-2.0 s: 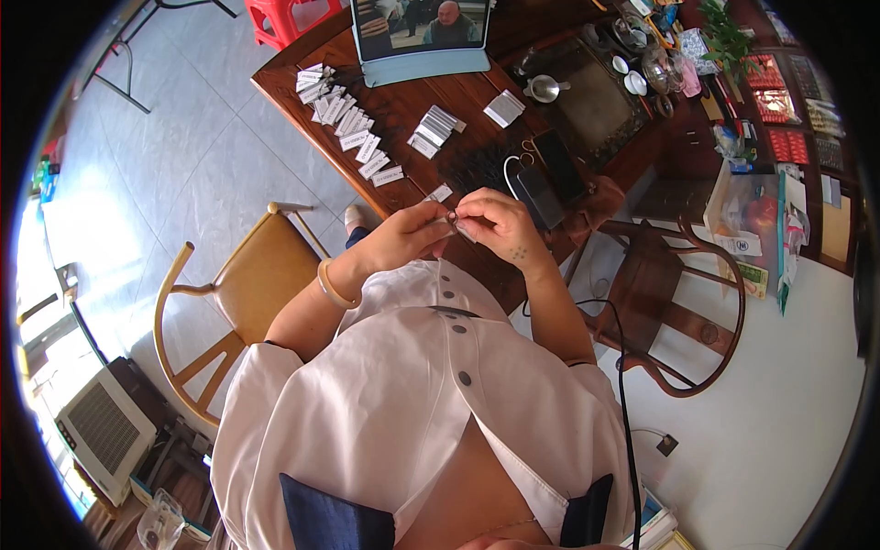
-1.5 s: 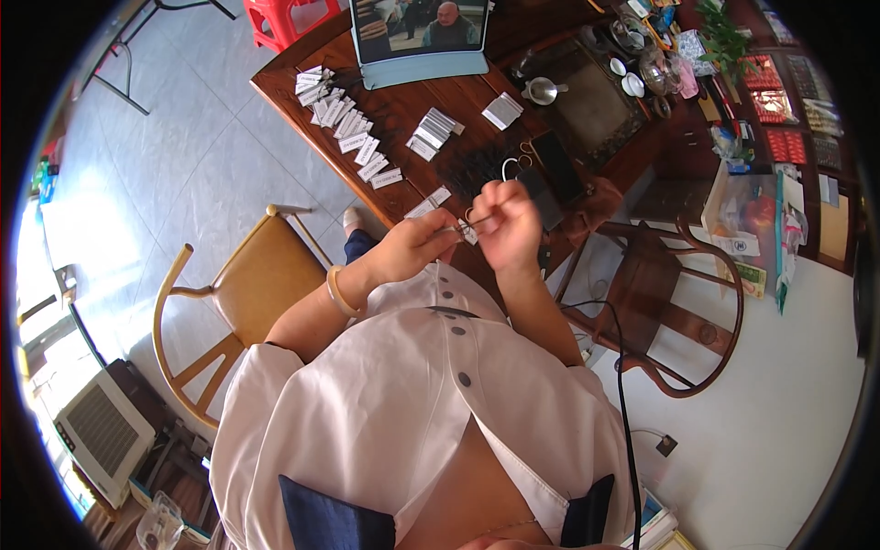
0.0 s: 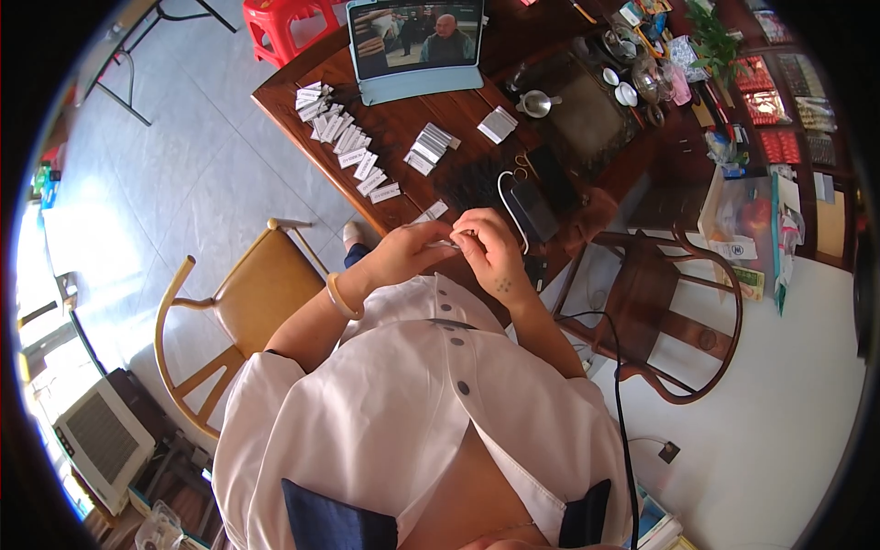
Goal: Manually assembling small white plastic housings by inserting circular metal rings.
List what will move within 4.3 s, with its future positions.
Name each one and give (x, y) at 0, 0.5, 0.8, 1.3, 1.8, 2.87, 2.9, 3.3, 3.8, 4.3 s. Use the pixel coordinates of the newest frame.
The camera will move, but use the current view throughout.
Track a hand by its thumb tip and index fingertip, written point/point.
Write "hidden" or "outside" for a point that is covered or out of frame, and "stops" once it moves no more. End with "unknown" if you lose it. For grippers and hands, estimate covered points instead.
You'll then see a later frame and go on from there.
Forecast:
left hand: (449, 248)/(452, 237) (444, 237)/(446, 234) (439, 224)/(444, 223) (451, 235)/(454, 237) (445, 219)/(451, 221) (457, 226)/(464, 224) (456, 227)/(463, 224) (450, 232)/(457, 231) (444, 229)/(451, 234) (430, 252)/(432, 255)
right hand: (461, 234)/(461, 231) (475, 228)/(477, 222) (449, 250)/(448, 243) (463, 239)/(472, 230) (461, 229)/(464, 220) (483, 203)/(481, 201) (484, 202)/(482, 201) (485, 199)/(485, 197) (470, 206)/(458, 205) (440, 239)/(437, 237)

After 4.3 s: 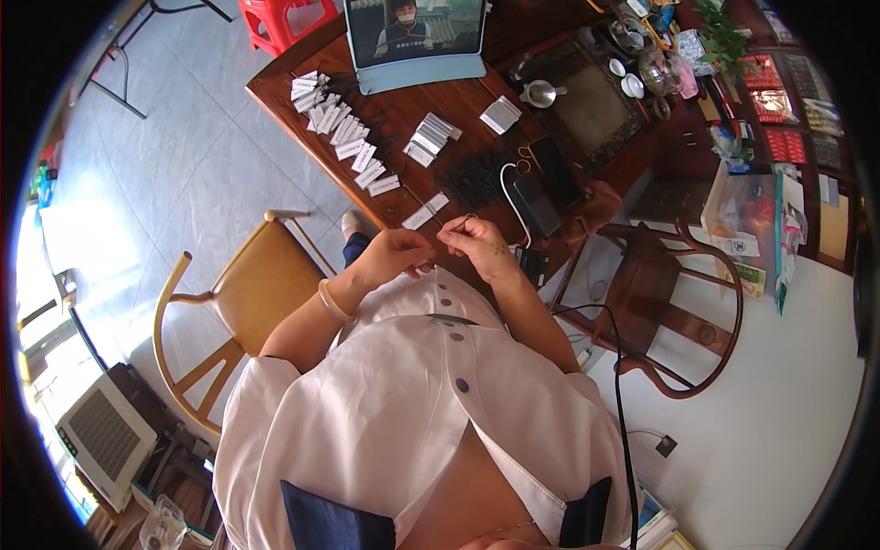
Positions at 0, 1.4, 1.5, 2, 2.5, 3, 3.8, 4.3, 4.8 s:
white paper tag: hidden (435, 229) (437, 229) (407, 225) (405, 219) (412, 218) (443, 232) (434, 207) (435, 216)
printed paper tag: hidden (462, 236) (462, 236) (462, 236) (464, 243) (459, 238) (448, 239) (433, 211) (435, 219)
left hand: (430, 248)/(432, 251) (434, 230)/(426, 228) (433, 232)/(424, 230) (413, 221)/(410, 215) (410, 219)/(412, 220) (417, 212)/(422, 217) (437, 234)/(439, 220) (439, 208)/(444, 200) (435, 200)/(448, 207)
right hand: (441, 235)/(437, 232) (456, 224)/(460, 216) (446, 233)/(449, 227) (451, 247)/(460, 241) (465, 247)/(477, 239) (464, 233)/(466, 224) (459, 236)/(462, 230) (439, 227)/(439, 226) (434, 236)/(449, 196)

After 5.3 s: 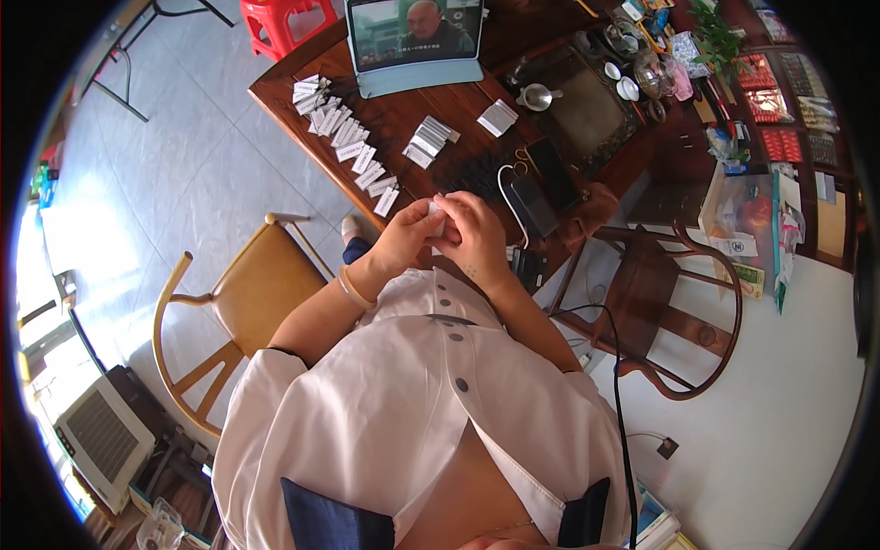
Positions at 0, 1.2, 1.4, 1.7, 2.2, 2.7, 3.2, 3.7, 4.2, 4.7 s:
white paper tag: (435, 209) (425, 211) (418, 213) (406, 210) (399, 213) (398, 212) (398, 212) (412, 194) (408, 194) (421, 202)
printed paper tag: (435, 209) (425, 210) (418, 212) (407, 209) (401, 212) (400, 211) (399, 211) (414, 195) (408, 194) (421, 202)
thin black cord: hidden hidden hidden hidden hidden hidden hidden (482, 226) (479, 229) (448, 212)
left hand: (442, 209)/(452, 212) (429, 213)/(435, 219) (421, 216)/(427, 220) (413, 213)/(419, 220) (406, 215)/(411, 222) (406, 214)/(408, 222) (414, 216)/(410, 218) (437, 204)/(427, 200) (431, 201)/(422, 196) (444, 210)/(435, 203)
right hand: (435, 237)/(440, 197) (433, 248)/(442, 206) (453, 250)/(460, 213) (463, 252)/(470, 224) (476, 232)/(481, 227) (477, 217)/(483, 215) (481, 216)/(487, 214) (480, 225)/(485, 221) (482, 232)/(484, 225) (450, 221)/(452, 208)

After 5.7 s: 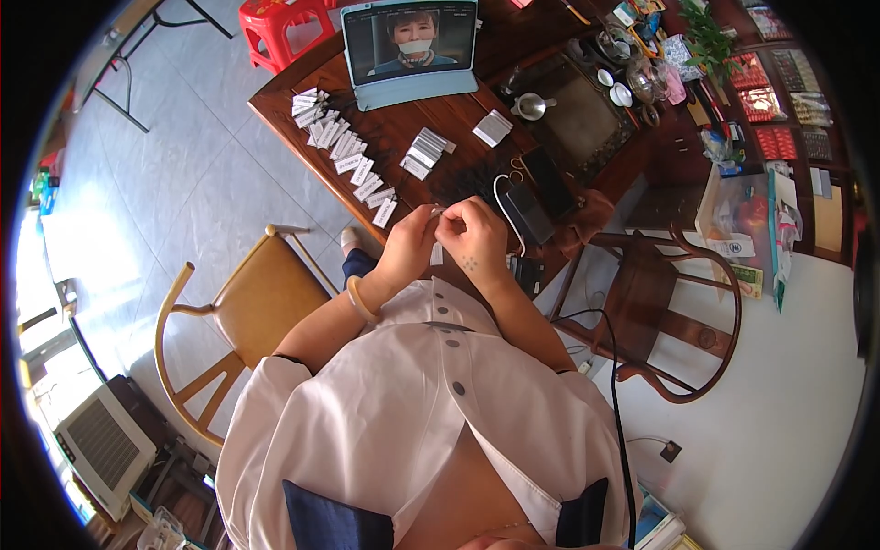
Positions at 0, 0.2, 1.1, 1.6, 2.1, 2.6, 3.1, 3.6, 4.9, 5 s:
white paper tag: (436, 210) (437, 212) (437, 215) (443, 222) (444, 220) (443, 225) (442, 222) hidden (441, 232) (442, 233)
thin black cord: hidden hidden hidden hidden (451, 217) (454, 218) (450, 221) hidden (467, 218) (469, 217)
left hand: (436, 225)/(438, 213) (435, 225)/(438, 211) (434, 220)/(439, 200) (439, 230)/(450, 226) (440, 227)/(449, 221) (439, 232)/(442, 220) (444, 232)/(440, 219) (439, 229)/(439, 222) (444, 239)/(441, 234) (445, 240)/(444, 236)
right hand: (444, 218)/(453, 217) (443, 217)/(451, 216) (442, 217)/(444, 220) (458, 205)/(451, 207) (457, 216)/(459, 205) (464, 217)/(465, 204) (456, 227)/(455, 217) (455, 227)/(459, 220) (487, 200)/(469, 199) (490, 197)/(470, 197)

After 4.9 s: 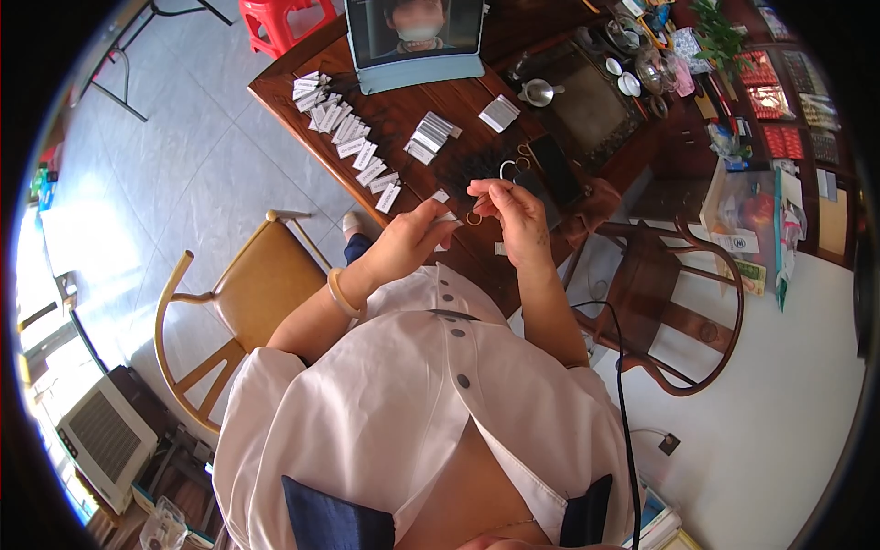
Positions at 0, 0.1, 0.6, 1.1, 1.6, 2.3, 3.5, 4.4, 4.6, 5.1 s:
white paper tag: (447, 219) (448, 219) (448, 220) (452, 225) (447, 219) (444, 218) (434, 215) hidden hidden (453, 249)
thin black cord: (474, 205) (476, 204) (471, 209) (477, 208) (465, 205) (457, 209) (479, 195) (466, 215) (458, 219) (467, 233)
left hand: (450, 226)/(447, 221) (451, 227)/(450, 223) (450, 229)/(448, 225) (452, 236)/(450, 224) (448, 227)/(446, 228) (446, 230)/(448, 222) (454, 217)/(454, 202) (452, 218)/(455, 214) (450, 213)/(452, 212) (462, 232)/(467, 233)
right hand: (495, 186)/(476, 185) (499, 184)/(477, 184) (477, 200)/(470, 207) (495, 181)/(474, 184) (466, 208)/(449, 207) (467, 206)/(456, 206) (471, 203)/(471, 203) (478, 217)/(483, 210) (453, 239)/(456, 231) (469, 238)/(478, 224)

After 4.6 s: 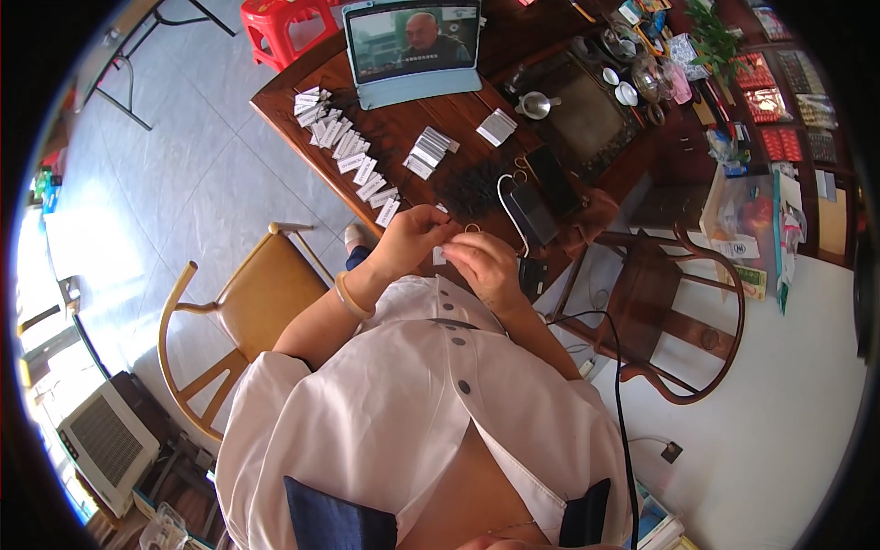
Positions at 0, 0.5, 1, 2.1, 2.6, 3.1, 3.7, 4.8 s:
white paper tag: hidden (450, 263) hidden hidden hidden (449, 244) (447, 251) hidden
thin black cord: (455, 234) (464, 248) (457, 228) (477, 218) (470, 224) (461, 218) (455, 231) (458, 218)
left hand: (448, 228)/(449, 227) (459, 247)/(464, 247) (448, 224)/(451, 226) (458, 225)/(465, 224) (460, 233)/(463, 232) (450, 225)/(456, 229) (452, 232)/(457, 238) (449, 225)/(450, 219)
right hand: (450, 253)/(452, 246) (466, 252)/(475, 238) (462, 230)/(470, 224) (485, 211)/(487, 206) (492, 202)/(493, 200) (475, 215)/(463, 206) (460, 234)/(460, 230) (464, 227)/(464, 216)

